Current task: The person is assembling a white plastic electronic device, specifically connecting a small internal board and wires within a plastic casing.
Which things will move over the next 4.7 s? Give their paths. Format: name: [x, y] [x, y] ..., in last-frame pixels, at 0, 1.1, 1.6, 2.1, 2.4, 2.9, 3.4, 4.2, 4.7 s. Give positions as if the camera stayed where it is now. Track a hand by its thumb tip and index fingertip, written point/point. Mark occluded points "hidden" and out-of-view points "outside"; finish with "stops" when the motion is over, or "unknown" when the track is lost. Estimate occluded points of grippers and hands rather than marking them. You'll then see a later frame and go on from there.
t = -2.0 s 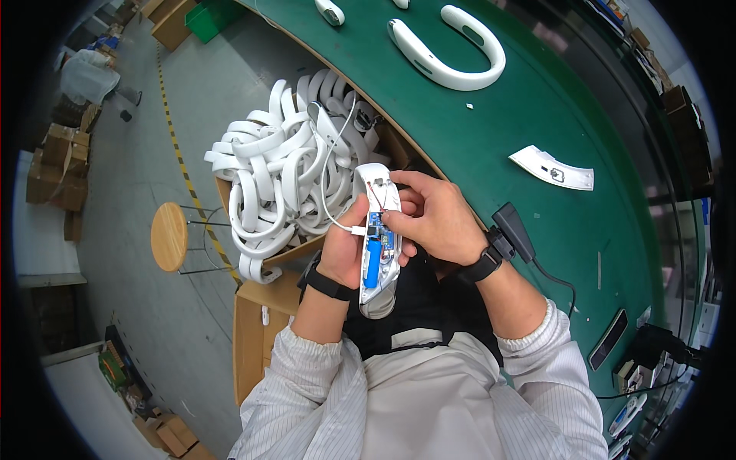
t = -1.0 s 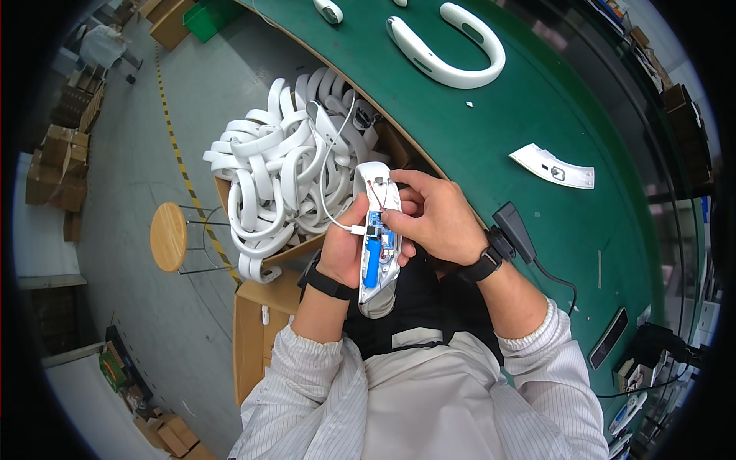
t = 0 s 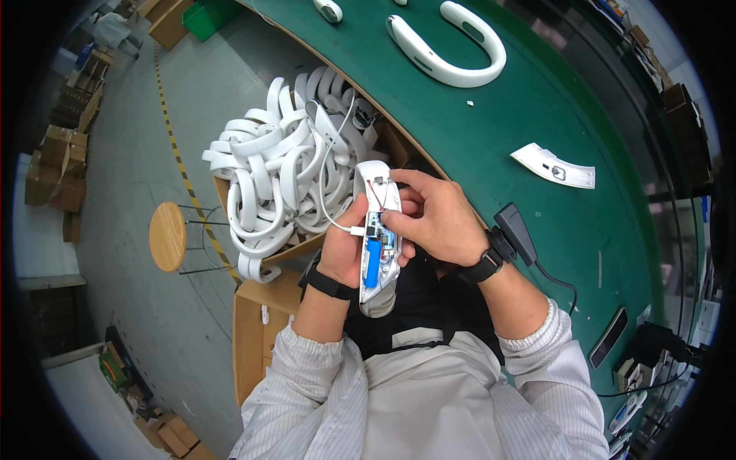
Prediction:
white neck fan with exposed circuit board and blue battery: [378, 237] [382, 226] [383, 228] [391, 228] [393, 226] [435, 232] [453, 224] stops
white charging cable: [324, 164] [324, 164] [324, 164] [324, 164] [324, 164] [324, 164] [366, 166] [374, 172] [373, 169]
left hand: [353, 188]/[411, 198] [343, 194]/[404, 190] [342, 195]/[407, 194] [350, 194]/[414, 194] [354, 190]/[422, 187] [401, 205]/[443, 205] [414, 244]/[410, 227] [442, 235]/[443, 225] [443, 237]/[445, 228]
right hand: [390, 216]/[392, 179] [397, 214]/[394, 177] [397, 218]/[395, 179] [406, 217]/[404, 177] [439, 232]/[450, 195] [429, 302]/[449, 256] [470, 291]/[476, 241] [476, 284]/[479, 232] [476, 291]/[478, 231]

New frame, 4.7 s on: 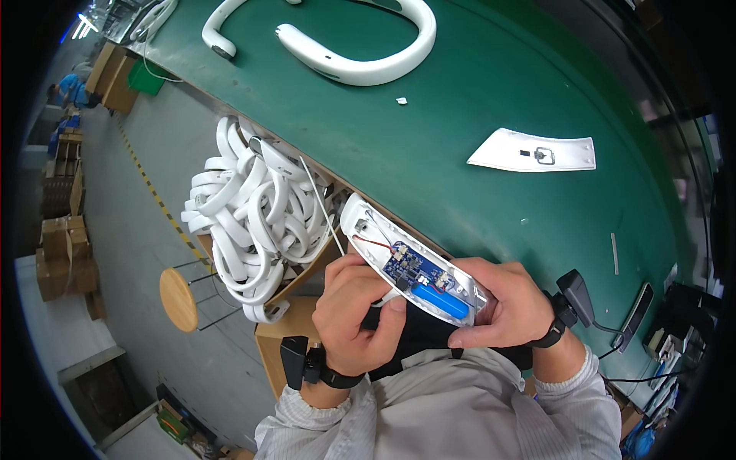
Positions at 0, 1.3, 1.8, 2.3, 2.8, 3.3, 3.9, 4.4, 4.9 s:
white neck fan with exposed circuit board and blue battery: [409, 262] [405, 269] [405, 269] [402, 269] [403, 269] [406, 267] [410, 266] [408, 303] [414, 318]
white charging cable: [322, 207] [319, 207] [321, 205] [327, 208] [332, 210] [330, 220] [308, 248] [344, 275] [344, 275]
left hand: [397, 294]/[396, 285] [398, 307]/[398, 297] [398, 306]/[396, 296] [393, 304]/[393, 295] [393, 301]/[393, 291] [402, 307]/[390, 295] [367, 302]/[375, 282] [377, 323]/[378, 284] [403, 336]/[406, 297]
right hand: [452, 340]/[446, 268] [453, 335]/[445, 269] [454, 335]/[444, 268] [452, 338]/[443, 270] [451, 335]/[443, 271] [452, 334]/[443, 272] [436, 342]/[434, 281] [443, 366]/[446, 309] [447, 379]/[453, 324]

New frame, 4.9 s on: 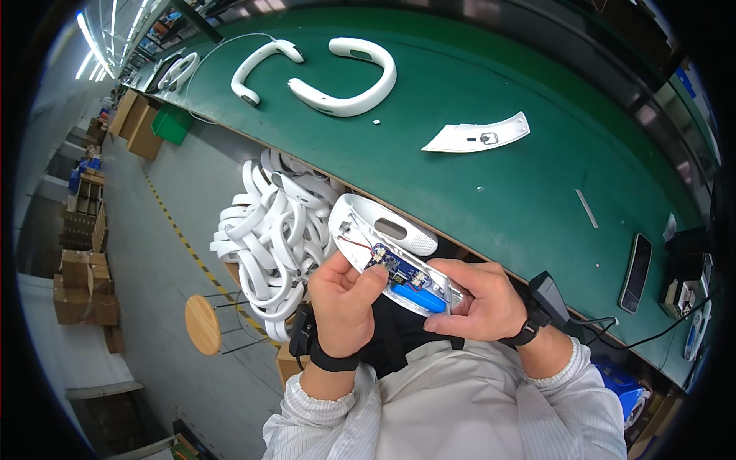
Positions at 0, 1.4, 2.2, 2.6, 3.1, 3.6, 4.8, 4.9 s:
white neck fan with exposed circuit board and blue battery: [389, 258] [389, 259] [450, 248] [449, 245] [436, 245] [433, 249] stops
left hand: [380, 269]/[380, 241] [381, 270]/[381, 240] [468, 305]/[476, 245] [470, 304]/[477, 242] [460, 302]/[467, 246] [458, 297]/[464, 243] [456, 302]/[431, 244] [457, 302]/[431, 244]
right hand: [430, 323]/[424, 266] [434, 325]/[427, 265] [487, 330]/[498, 255] [489, 333]/[498, 257] [479, 331]/[485, 254] [477, 336]/[480, 260] [528, 310]/[460, 286] [529, 309]/[460, 287]

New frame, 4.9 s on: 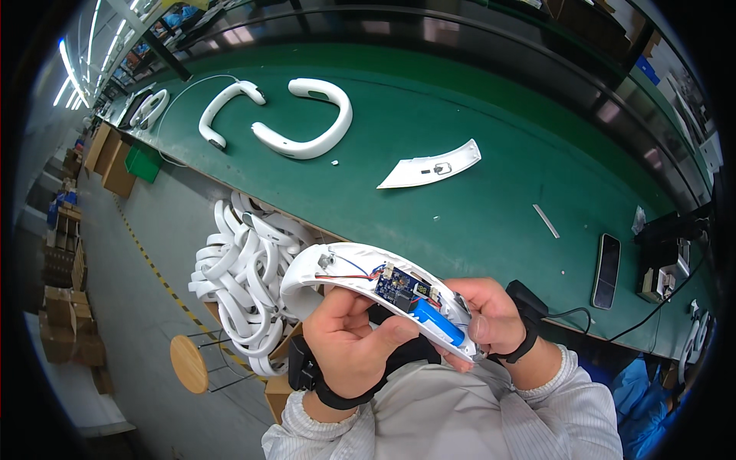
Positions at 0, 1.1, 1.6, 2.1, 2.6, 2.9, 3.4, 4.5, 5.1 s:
white neck fan with exposed circuit board and blue battery: [385, 287] [365, 312] [357, 310] [348, 312] [342, 318] [340, 320] [341, 321] [352, 316] [356, 320]
left hand: [412, 329]/[388, 279] [381, 349]/[376, 297] [371, 347]/[362, 294] [358, 344]/[350, 291] [351, 352]/[350, 297] [348, 357]/[348, 300] [350, 357]/[348, 301] [355, 353]/[352, 290] [364, 347]/[374, 302]
right hand: [481, 329]/[420, 313] [433, 361]/[409, 309] [421, 362]/[404, 308] [411, 364]/[391, 307] [405, 370]/[384, 315] [404, 371]/[383, 317] [404, 369]/[386, 319] [413, 372]/[393, 315] [418, 371]/[394, 318]

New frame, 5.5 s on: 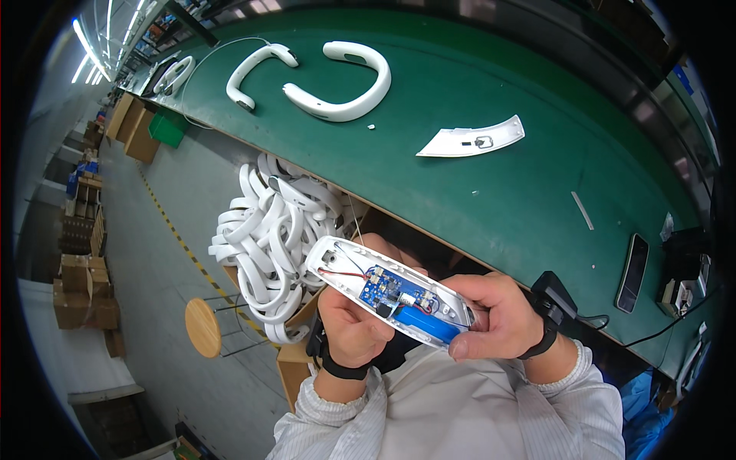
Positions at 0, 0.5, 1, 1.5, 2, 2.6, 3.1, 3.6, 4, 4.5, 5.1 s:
left hand: [397, 327]/[400, 276] [403, 323]/[398, 250] [400, 320]/[397, 260] [397, 328]/[395, 263] [407, 331]/[395, 261] [389, 321]/[388, 247] [389, 324]/[384, 248] [443, 335]/[403, 268] [426, 325]/[404, 259] [409, 322]/[404, 261] [398, 316]/[410, 278]
right hand: [446, 353]/[424, 297] [454, 341]/[425, 314] [461, 331]/[424, 311] [469, 310]/[423, 312] [490, 284]/[423, 299] [487, 266]/[415, 294] [491, 254]/[413, 290] [481, 232]/[416, 280] [495, 242]/[429, 290] [493, 292]/[438, 278] [464, 342]/[444, 292]

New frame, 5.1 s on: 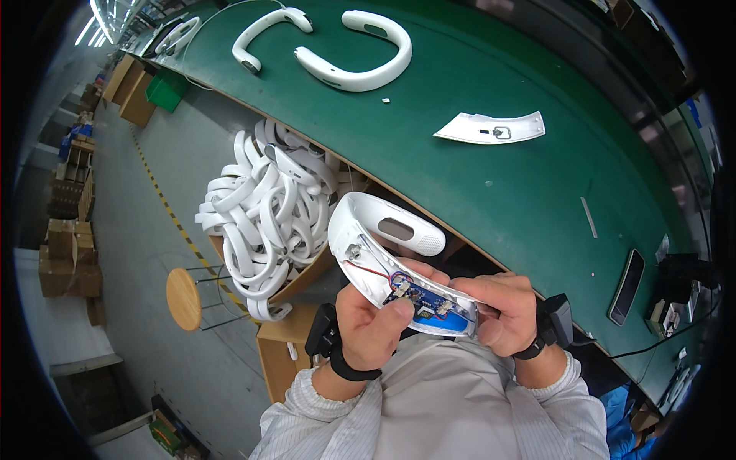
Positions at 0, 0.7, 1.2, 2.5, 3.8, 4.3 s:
white neck fan with exposed circuit board and blue battery: [399, 282] [398, 282] [398, 282] [473, 241] [372, 216] [371, 215]
white charging cable: [352, 182] [352, 182] [352, 182] [358, 204] [286, 183] [293, 179]
left hand: [408, 306]/[421, 265] [408, 309]/[431, 274] [407, 309]/[428, 273] [365, 242]/[366, 237] [340, 243]/[337, 237] [336, 238]/[330, 227]
right hand: [474, 339]/[453, 283] [469, 345]/[452, 285] [470, 328]/[450, 286] [563, 282]/[495, 277] [396, 287]/[398, 203] [388, 285]/[390, 201]

